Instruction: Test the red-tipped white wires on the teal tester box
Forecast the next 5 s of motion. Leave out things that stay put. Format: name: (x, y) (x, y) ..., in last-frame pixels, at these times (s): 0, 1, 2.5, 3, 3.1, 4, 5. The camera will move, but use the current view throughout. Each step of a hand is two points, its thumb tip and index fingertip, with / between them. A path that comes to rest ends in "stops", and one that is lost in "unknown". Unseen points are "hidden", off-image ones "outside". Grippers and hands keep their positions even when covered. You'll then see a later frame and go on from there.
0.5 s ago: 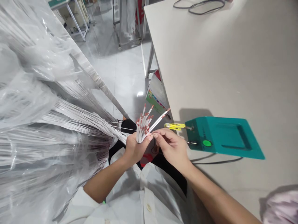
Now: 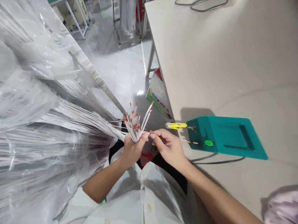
bundle of red-tipped white wires: (136, 129) (132, 128) (133, 129) (132, 132) (132, 132) (133, 131) (140, 136)
left hand: (146, 134)/(149, 140) (145, 134)/(146, 140) (147, 136)/(148, 138) (146, 136)/(147, 139) (146, 137)/(147, 139) (147, 136)/(148, 139) (151, 139)/(151, 140)
right hand: (152, 135)/(151, 139) (148, 134)/(146, 134) (159, 132)/(154, 131) (149, 131)/(149, 136) (149, 132)/(149, 137) (152, 136)/(151, 139) (155, 140)/(154, 145)

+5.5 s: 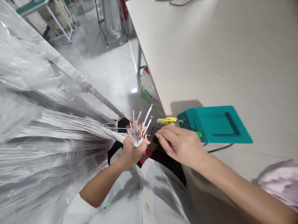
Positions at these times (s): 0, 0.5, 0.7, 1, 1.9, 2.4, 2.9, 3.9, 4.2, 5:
bundle of red-tipped white wires: (137, 133) (142, 120) (143, 118) (147, 119) (133, 127) (129, 125) (133, 127) (143, 131) (151, 141) (136, 132)
left hand: (147, 140)/(149, 135) (155, 126)/(152, 118) (157, 124)/(154, 117) (158, 127)/(156, 118) (147, 136)/(147, 123) (142, 131)/(142, 126) (147, 135)/(148, 136) (148, 138)/(147, 141) (150, 149)/(145, 153) (145, 140)/(145, 148)
right hand: (159, 136)/(156, 136) (175, 121)/(172, 121) (174, 120)/(173, 124) (171, 121)/(171, 122) (149, 136)/(144, 136) (150, 134)/(149, 128) (150, 132)/(151, 137) (153, 138)/(152, 139) (157, 146)/(158, 151) (147, 140)/(147, 143)

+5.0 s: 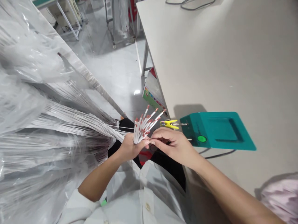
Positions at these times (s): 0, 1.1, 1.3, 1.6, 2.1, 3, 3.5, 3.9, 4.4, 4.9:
bundle of red-tipped white wires: (141, 131) (138, 129) (135, 129) (130, 127) (130, 127) (130, 131) (134, 133) (135, 135) (142, 134) (144, 121)
left hand: (150, 140)/(148, 148) (149, 138)/(146, 147) (147, 140)/(145, 148) (143, 138)/(142, 142) (144, 138)/(144, 143) (143, 136)/(145, 141) (146, 139)/(145, 139) (147, 141)/(145, 140) (151, 142)/(152, 135) (154, 130)/(154, 122)
right hand: (152, 140)/(152, 143) (152, 140)/(149, 138) (150, 140)/(149, 142) (145, 138)/(143, 139) (146, 136)/(143, 139) (154, 140)/(150, 141) (151, 140)/(147, 139) (151, 142)/(150, 146) (156, 139)/(152, 143) (183, 124)/(176, 120)

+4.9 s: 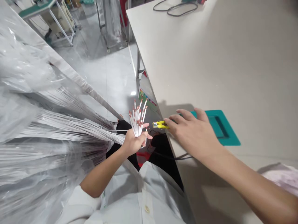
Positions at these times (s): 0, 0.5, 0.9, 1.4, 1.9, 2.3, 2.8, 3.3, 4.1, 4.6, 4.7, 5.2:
bundle of red-tipped white wires: (137, 123) (142, 120) (143, 121) (133, 124) (138, 121) (145, 122) (138, 123) (124, 131) (129, 132) (130, 131) (132, 132) (135, 134)
left hand: (147, 132)/(148, 124) (154, 127)/(151, 120) (153, 127)/(152, 120) (145, 130)/(145, 121) (150, 129)/(149, 120) (155, 129)/(153, 121) (148, 131)/(147, 122) (138, 139)/(141, 141) (141, 140)/(143, 145) (142, 137)/(144, 136) (144, 138)/(145, 137) (147, 142)/(146, 143)
right hand: (174, 124)/(167, 121) (173, 121)/(171, 126) (168, 125)/(164, 117) (160, 131)/(160, 120) (169, 125)/(165, 123) (170, 126)/(167, 125) (162, 129)/(162, 117) (143, 141)/(138, 138) (147, 136)/(142, 131) (154, 136)/(149, 128) (150, 138)/(145, 132) (144, 138)/(144, 142)

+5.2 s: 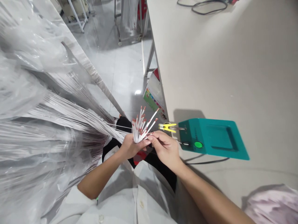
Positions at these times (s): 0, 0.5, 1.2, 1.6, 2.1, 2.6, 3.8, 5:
bundle of red-tipped white wires: (139, 131) (137, 131) (139, 132) (135, 131) (136, 132) (141, 134) (131, 127) (134, 138)
left hand: (151, 141)/(150, 142) (146, 135)/(148, 133) (145, 137)/(146, 140) (144, 135)/(144, 138) (145, 136)/(145, 139) (145, 140)/(145, 141) (144, 138)/(144, 141) (145, 141)/(147, 142)
right hand: (149, 136)/(148, 141) (151, 137)/(146, 137) (151, 134)/(148, 136) (149, 135)/(147, 134) (148, 136)/(148, 139) (151, 141)/(146, 139) (151, 139)/(147, 138) (151, 143)/(152, 148)

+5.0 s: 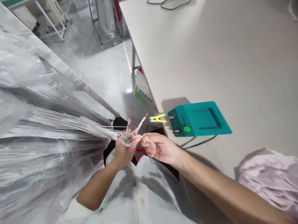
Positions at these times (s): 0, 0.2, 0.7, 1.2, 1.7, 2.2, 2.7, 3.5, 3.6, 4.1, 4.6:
bundle of red-tipped white wires: (128, 137) (127, 135) (130, 135) (131, 127) (133, 119) (141, 117) (144, 118) (130, 123) (131, 127) (126, 130) (134, 132)
right hand: (144, 138)/(145, 143) (144, 135)/(140, 136) (142, 134)/(141, 139) (159, 129)/(156, 123) (163, 118)/(164, 119) (164, 116)/(167, 120) (165, 120)/(162, 114) (151, 130)/(147, 126) (145, 134)/(141, 131) (146, 139)/(141, 131) (145, 134)/(144, 139)

